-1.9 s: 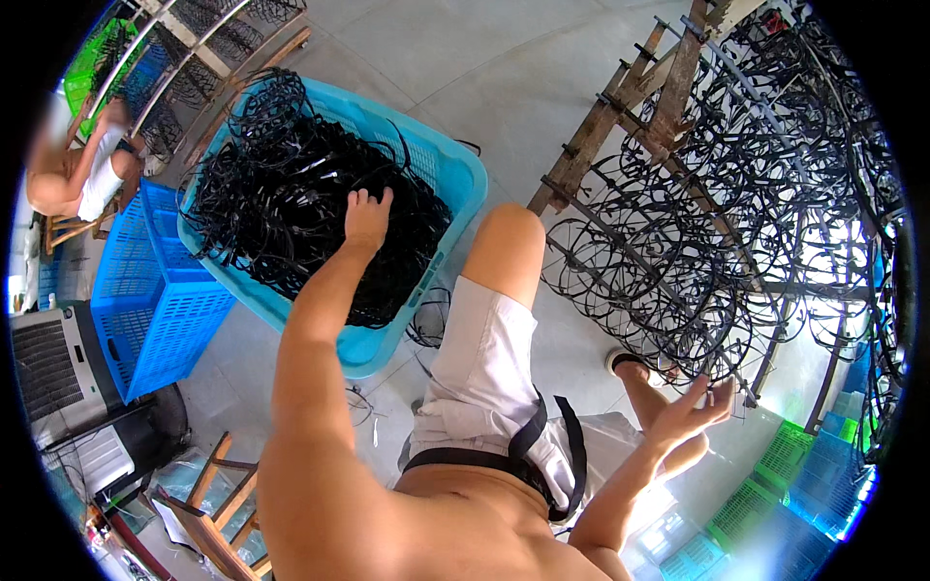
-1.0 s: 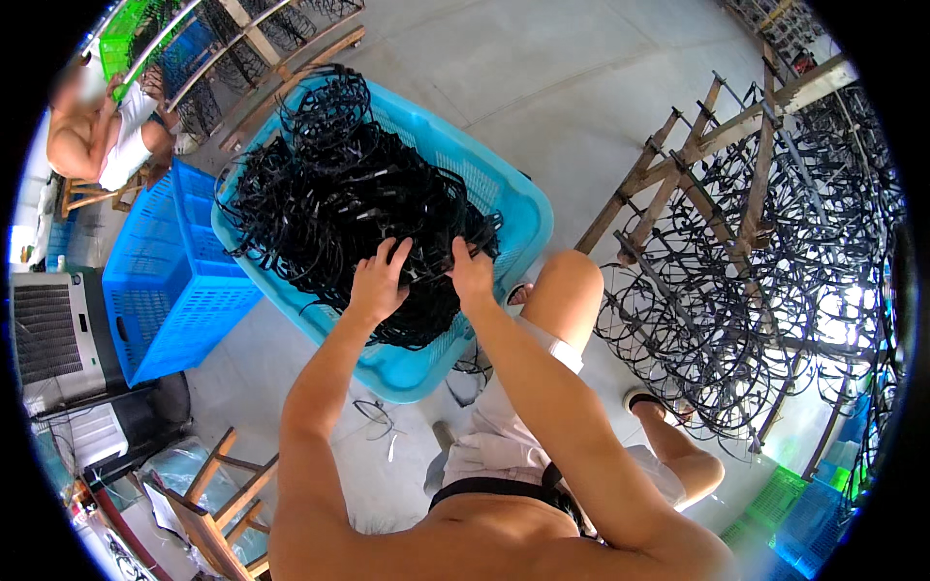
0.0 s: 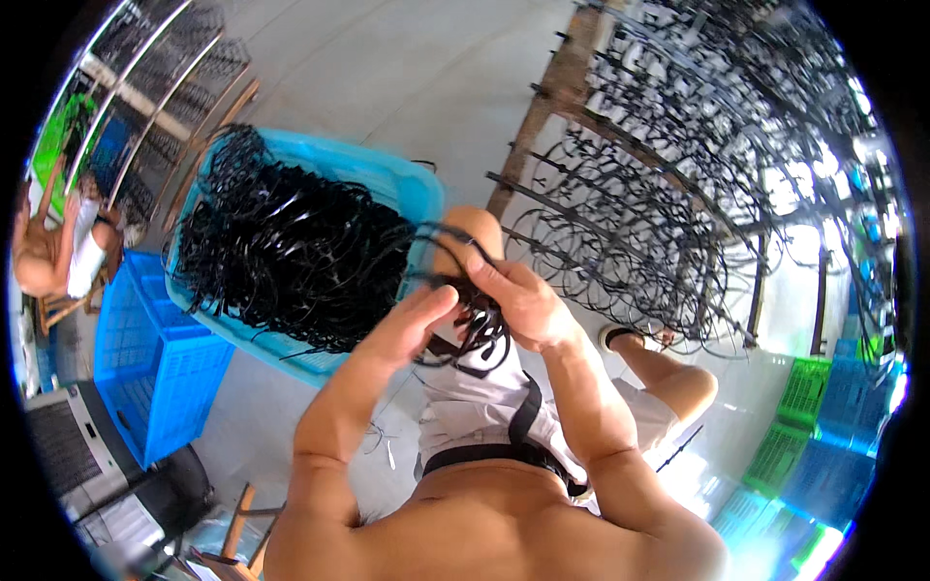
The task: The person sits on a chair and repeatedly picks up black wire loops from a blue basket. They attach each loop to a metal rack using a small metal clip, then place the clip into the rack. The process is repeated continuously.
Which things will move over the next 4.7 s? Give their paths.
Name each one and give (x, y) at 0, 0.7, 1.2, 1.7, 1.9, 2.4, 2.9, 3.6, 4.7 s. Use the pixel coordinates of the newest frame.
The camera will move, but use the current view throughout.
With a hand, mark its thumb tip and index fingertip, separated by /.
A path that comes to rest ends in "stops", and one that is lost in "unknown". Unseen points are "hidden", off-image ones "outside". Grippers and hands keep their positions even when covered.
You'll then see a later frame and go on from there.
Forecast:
bunch of black loops: (459, 298) (656, 348) (625, 345) (644, 339) (642, 338) (660, 322) (663, 320) (689, 354) (678, 330)
black curved loop: hidden (715, 357) (759, 345) (708, 317) (708, 316) (713, 320) (710, 315) hidden hidden
black curved loop: hidden hidden hidden hidden hidden hidden hidden (736, 377) (723, 318)
left hand: (442, 282)/(467, 270) (669, 372)/(674, 365) (657, 354)/(669, 339) (670, 326)/(678, 315) (671, 324)/(677, 317) (686, 312)/(690, 304) (688, 315)/(693, 304) (705, 382)/(705, 383) (703, 337)/(700, 331)
right hand: (477, 256)/(455, 276) (691, 389)/(687, 385) (767, 370)/(760, 362) (726, 297)/(720, 295) (723, 298)/(716, 295) (709, 332)/(715, 317) (708, 324)/(716, 317) (724, 399)/(728, 390) (745, 310)/(737, 304)

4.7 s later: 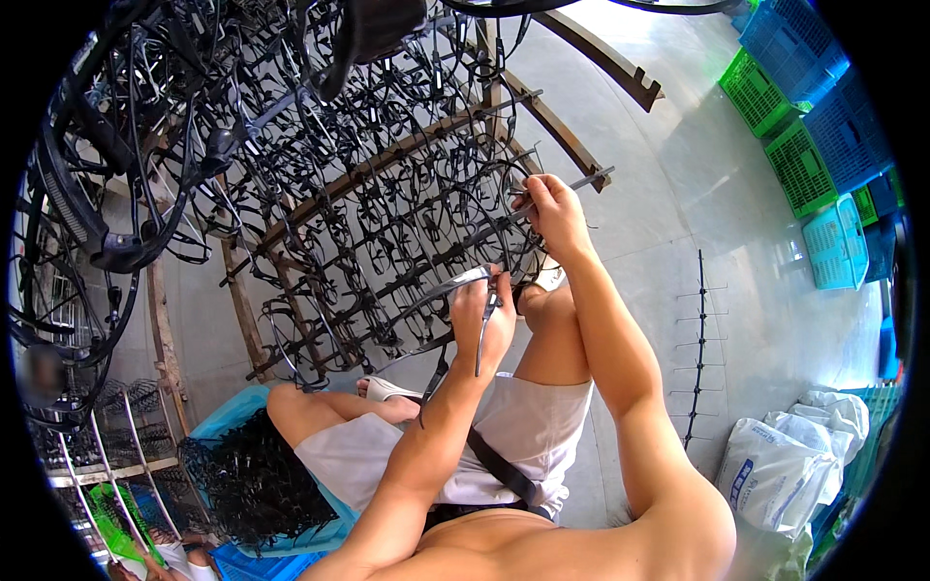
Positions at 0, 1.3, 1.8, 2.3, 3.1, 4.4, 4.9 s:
bunch of black loops: (462, 308) (489, 313) (459, 350) hidden hidden hidden hidden
black curved loop: hidden (516, 330) (702, 233) (557, 196) (556, 195) hidden hidden
black curved loop: hidden hidden hidden (539, 252) (539, 254) (536, 307) (255, 434)
left hand: (503, 274)/(494, 273) (472, 303)/(507, 279) (534, 343)/(542, 341) (560, 258)/(542, 234) (552, 244)/(538, 244) (594, 300)/(591, 285) (303, 408)/(295, 395)
right hand: (530, 180)/(520, 184) (517, 333)/(506, 323) (724, 276)/(706, 252) (573, 169)/(562, 173) (574, 171)/(557, 171) (599, 204)/(602, 187) (598, 195)/(587, 167)

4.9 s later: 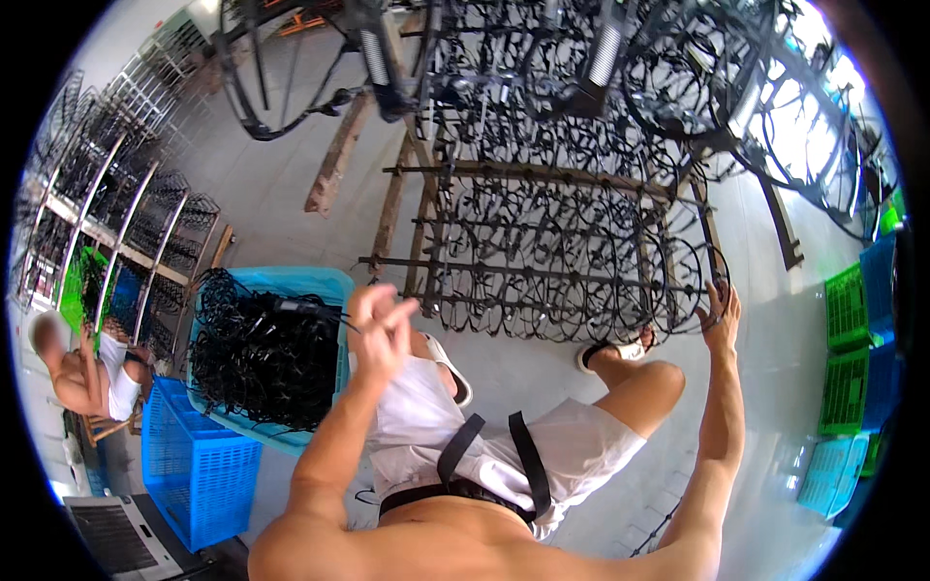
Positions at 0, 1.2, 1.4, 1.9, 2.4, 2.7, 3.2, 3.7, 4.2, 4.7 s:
black curved loop: (341, 314) (274, 131) (281, 136) (314, 252) (376, 394) (395, 395) (443, 408) (523, 411) (542, 391) (409, 313)
metal rod loaded with black loops: (552, 273) (568, 178) (575, 178) (559, 163) stops
black metal rod with wire clips: (658, 526) (658, 526) (658, 526) (658, 526) (658, 526) (658, 526) (658, 526) (743, 473) (781, 486) (587, 371)
left hand: (407, 322)/(414, 305) (342, 181)/(337, 167) (345, 178)/(337, 153) (276, 299)/(272, 274) (422, 385)/(428, 374) (438, 389)/(444, 381) (490, 388)/(495, 364) (562, 377)/(545, 373) (579, 385)/(588, 368) (448, 320)/(467, 322)
right hand: (706, 309)/(712, 283) (779, 222)/(779, 222) (774, 219)/(772, 222) (630, 526)/(644, 526) (505, 575)/(505, 578) (492, 579)/outside outside (629, 547)/(612, 561) outside (739, 463)/(758, 478)

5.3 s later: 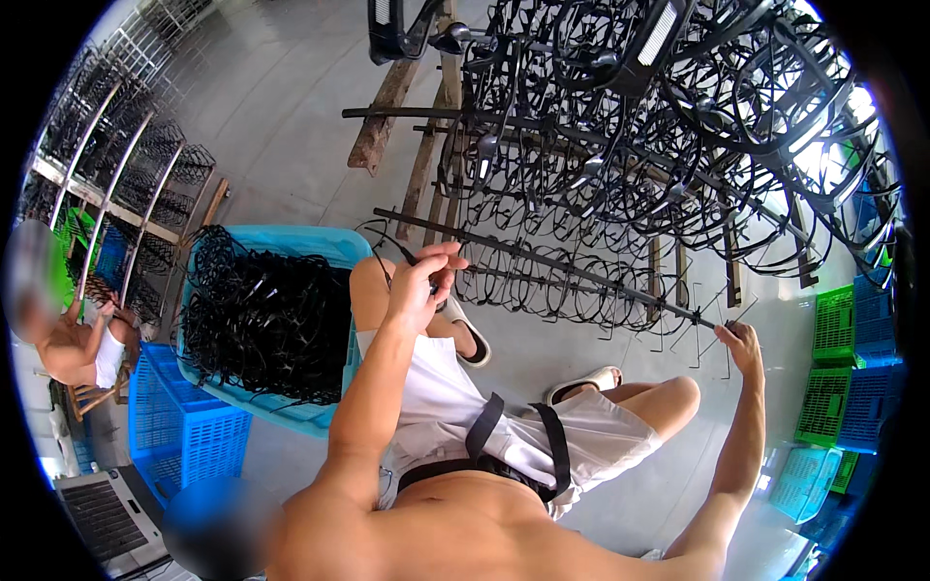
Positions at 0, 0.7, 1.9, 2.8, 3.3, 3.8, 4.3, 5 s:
black curved loop: (392, 254) (403, 261) (421, 272) (443, 311) (481, 395) (489, 374) (497, 342) (480, 256)
metal rod loaded with black loops: (603, 144) (603, 144) (603, 144) (603, 144) (612, 153) (579, 134) stops
black metal rod with wire clips: (559, 266) (567, 283) (581, 254) (573, 255) stops
left hand: (443, 258)/(454, 249) (451, 268)/(465, 262) (433, 238)/(441, 233) (425, 361)/(426, 343) (385, 112)/(382, 103) (381, 222)/(396, 227) (451, 266)/(452, 251) (449, 260)/(469, 265)
right hand: (720, 331)/(729, 345) (721, 340)/(727, 352) (702, 280)/(706, 292) (488, 362)/(462, 350) (485, 407)/(465, 391) (505, 374)/(470, 396) (524, 329)/(501, 327) (495, 223)/(490, 237)

